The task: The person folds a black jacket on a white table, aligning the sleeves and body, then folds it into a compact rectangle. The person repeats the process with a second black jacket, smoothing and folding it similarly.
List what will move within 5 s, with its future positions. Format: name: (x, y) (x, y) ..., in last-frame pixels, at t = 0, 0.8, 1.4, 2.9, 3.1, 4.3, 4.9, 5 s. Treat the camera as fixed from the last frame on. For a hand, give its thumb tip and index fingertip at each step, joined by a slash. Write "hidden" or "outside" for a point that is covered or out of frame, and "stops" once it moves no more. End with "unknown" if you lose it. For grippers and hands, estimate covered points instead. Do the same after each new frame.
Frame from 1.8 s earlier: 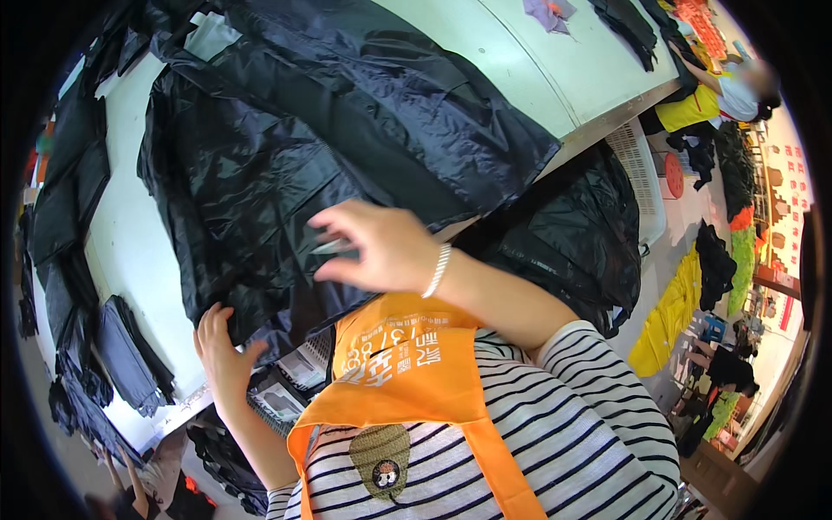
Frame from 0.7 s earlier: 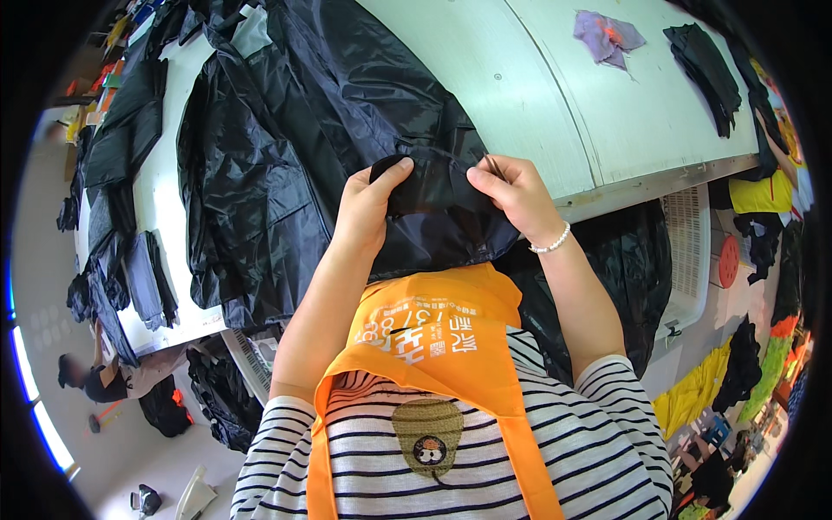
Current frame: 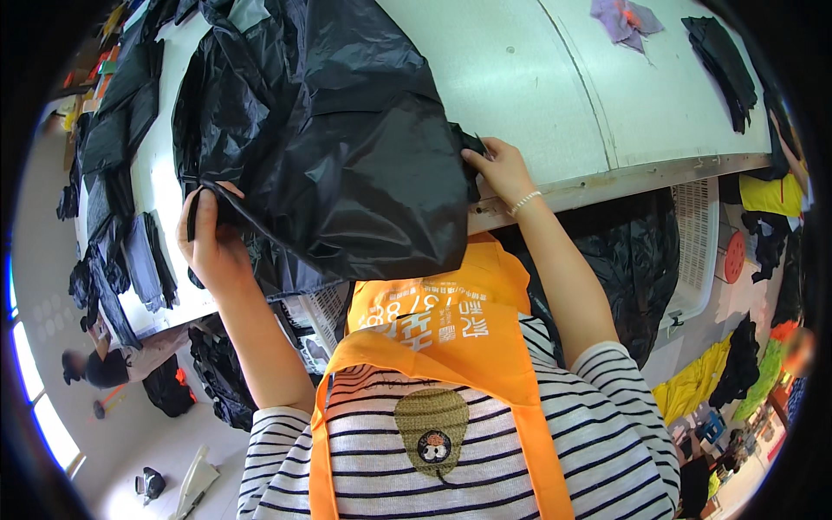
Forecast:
black jacket: (306, 136) (341, 143) (339, 149) (361, 151) (354, 148) (360, 121) (385, 101) (374, 94)
small thread snips: (484, 148) (463, 186) (446, 219) (533, 215) (523, 208) (545, 188) (605, 177) (592, 179)
left hand: (212, 193)/(216, 179) (514, 121)/(516, 106) (362, 169)/(365, 164) (500, 219)/(502, 209) (493, 214)/(493, 205) (491, 204)/(486, 200) (552, 130)/(544, 133) (543, 100)/(531, 106)
right hand: (463, 154)/(472, 147) (483, 238)/(470, 207) (436, 232)/(446, 223) (530, 224)/(536, 216) (523, 216)/(528, 208) (518, 186)/(521, 182) (580, 161)/(578, 167) (568, 163)/(566, 169)

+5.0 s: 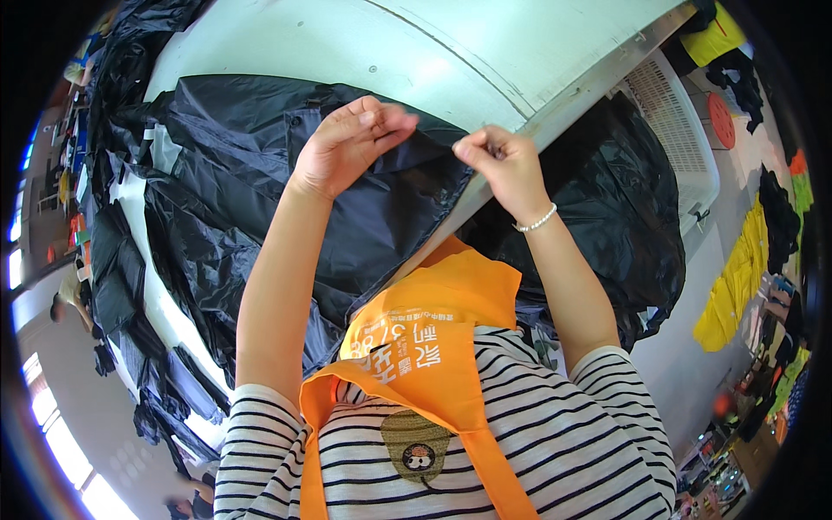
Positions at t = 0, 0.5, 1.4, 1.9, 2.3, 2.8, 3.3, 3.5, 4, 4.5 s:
black jacket: (260, 201) (241, 208) (240, 217) (225, 249) (250, 235) (223, 269) (215, 273) (209, 269) stops
small thread snips: (493, 146) (350, 124) (347, 113) (390, 120) (419, 127) (328, 135) (309, 154) (303, 139) (338, 185) (310, 182)
left hand: (380, 117)/(378, 127) (324, 144)/(318, 145) (327, 207)/(321, 207) (387, 406)/(380, 407) (311, 352)/(293, 339) (355, 220)/(257, 178) (259, 210)/(287, 202) (243, 200)/(267, 202) (274, 222)/(259, 220) (265, 216)/(288, 205)
right hand: (458, 148)/(462, 153) (352, 136)/(360, 120) (349, 125)/(354, 104) (344, 302)/(334, 288) (399, 152)/(411, 145) (313, 164)/(302, 131) (305, 179)/(307, 192) (292, 171)/(294, 181) (314, 195)/(285, 197) (289, 205)/(271, 192)

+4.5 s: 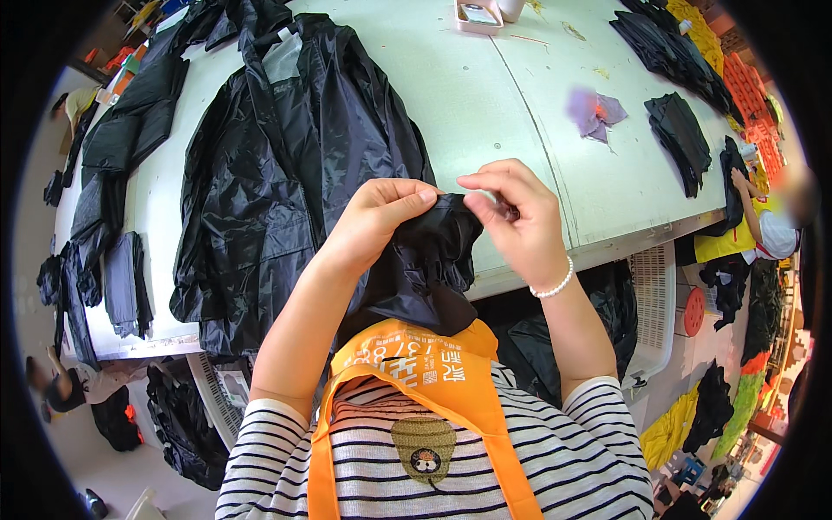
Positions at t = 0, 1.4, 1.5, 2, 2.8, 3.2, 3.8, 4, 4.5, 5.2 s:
small thread snips: (502, 204) (487, 204) (493, 201) (496, 242) (493, 232) hidden hidden hidden hidden (587, 164)
left hand: (427, 194)/(442, 201) (446, 197)/(452, 201) (448, 206)/(451, 206) (435, 222)/(424, 218) (449, 232)/(434, 230) (447, 206)/(418, 209) (483, 231)/(459, 185) (403, 176)/(387, 161) (482, 230)/(482, 251) (320, 286)/(307, 272)
right hand: (467, 204)/(467, 186) (475, 214)/(490, 198) (477, 214)/(492, 197) (471, 222)/(491, 215) (476, 241)/(486, 223) (434, 253)/(451, 223) (502, 159)/(504, 162) (472, 227)/(479, 216) (553, 224)/(555, 206) (588, 177)/(588, 161)

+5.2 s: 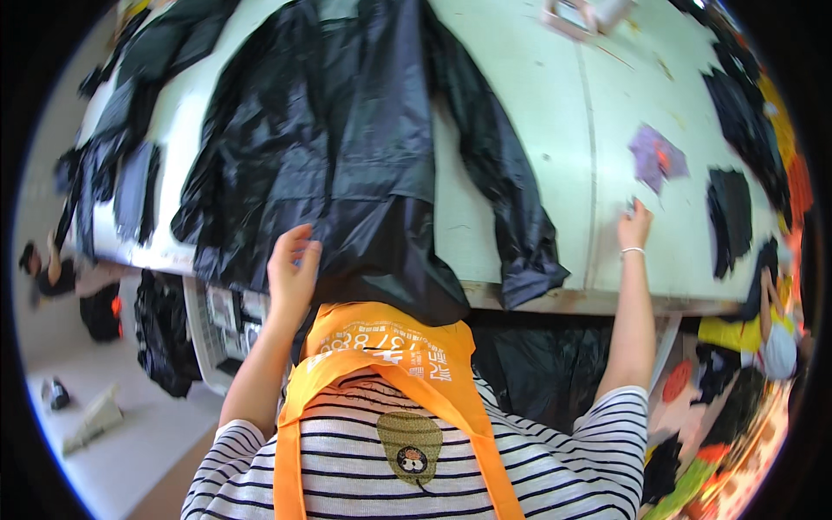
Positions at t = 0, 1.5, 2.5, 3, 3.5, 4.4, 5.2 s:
black jacket: (341, 149) (240, 182) (271, 210) (273, 213) (270, 221) (285, 219) (283, 202)
left hand: (319, 249)/(309, 231) (161, 228)/(161, 223) (296, 276)/(305, 280) (301, 275)/(307, 288) (277, 286)/(283, 288) (288, 278)/(305, 288) (309, 359)/(302, 345)
right hand: (627, 218)/(634, 202) (433, 235)/(440, 233) (319, 294)/(331, 291) (304, 296)/(304, 297) (296, 297)/(295, 297) (289, 301)/(290, 303) (305, 59)/(311, 57)

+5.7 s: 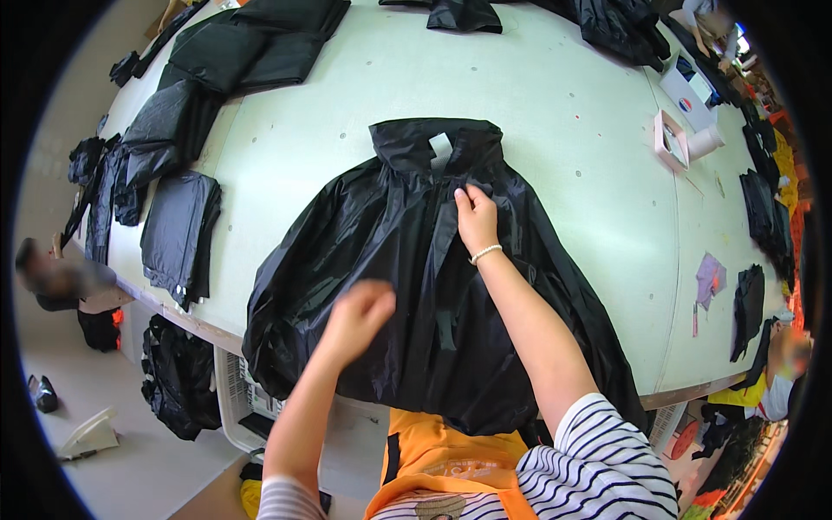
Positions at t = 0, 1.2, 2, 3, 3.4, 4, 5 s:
black jacket: (429, 286) (406, 255) (413, 284) (410, 291) (407, 286) (443, 261) (433, 251)
left hand: (393, 308)/(388, 304) (412, 196)/(399, 202) (383, 318)/(369, 321) (368, 329)/(369, 334) (313, 335)/(292, 303) (355, 178)/(336, 152) (421, 296)/(408, 305)
right hand: (456, 192)/(458, 188) (420, 189)/(428, 191) (404, 331)/(408, 331) (382, 327)/(393, 331) (480, 364)/(518, 341) (563, 202)/(593, 185) (414, 312)/(426, 310)

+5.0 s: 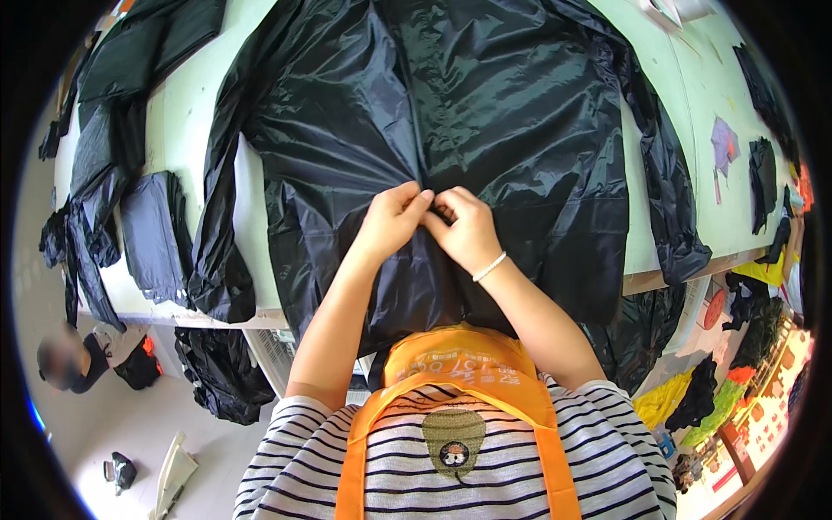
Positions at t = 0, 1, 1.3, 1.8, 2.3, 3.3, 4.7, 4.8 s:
black jacket: (426, 143) (433, 179) (440, 204) (447, 200) (401, 194) (532, 466) (402, 156) (403, 159)
left hand: (427, 196)/(416, 210) (423, 307)/(429, 304) (441, 324)/(447, 328) (447, 331)/(452, 326) (304, 349)/(280, 355) outside (221, 216)/(194, 233) (221, 209)/(187, 221)
right hand: (424, 216)/(437, 210) (489, 337)/(493, 329) (476, 345)/(475, 336) (465, 355)/(462, 349) (610, 146)/(625, 130) (744, 285)/(745, 268) (524, 132)/(537, 96) (528, 126)/(541, 89)

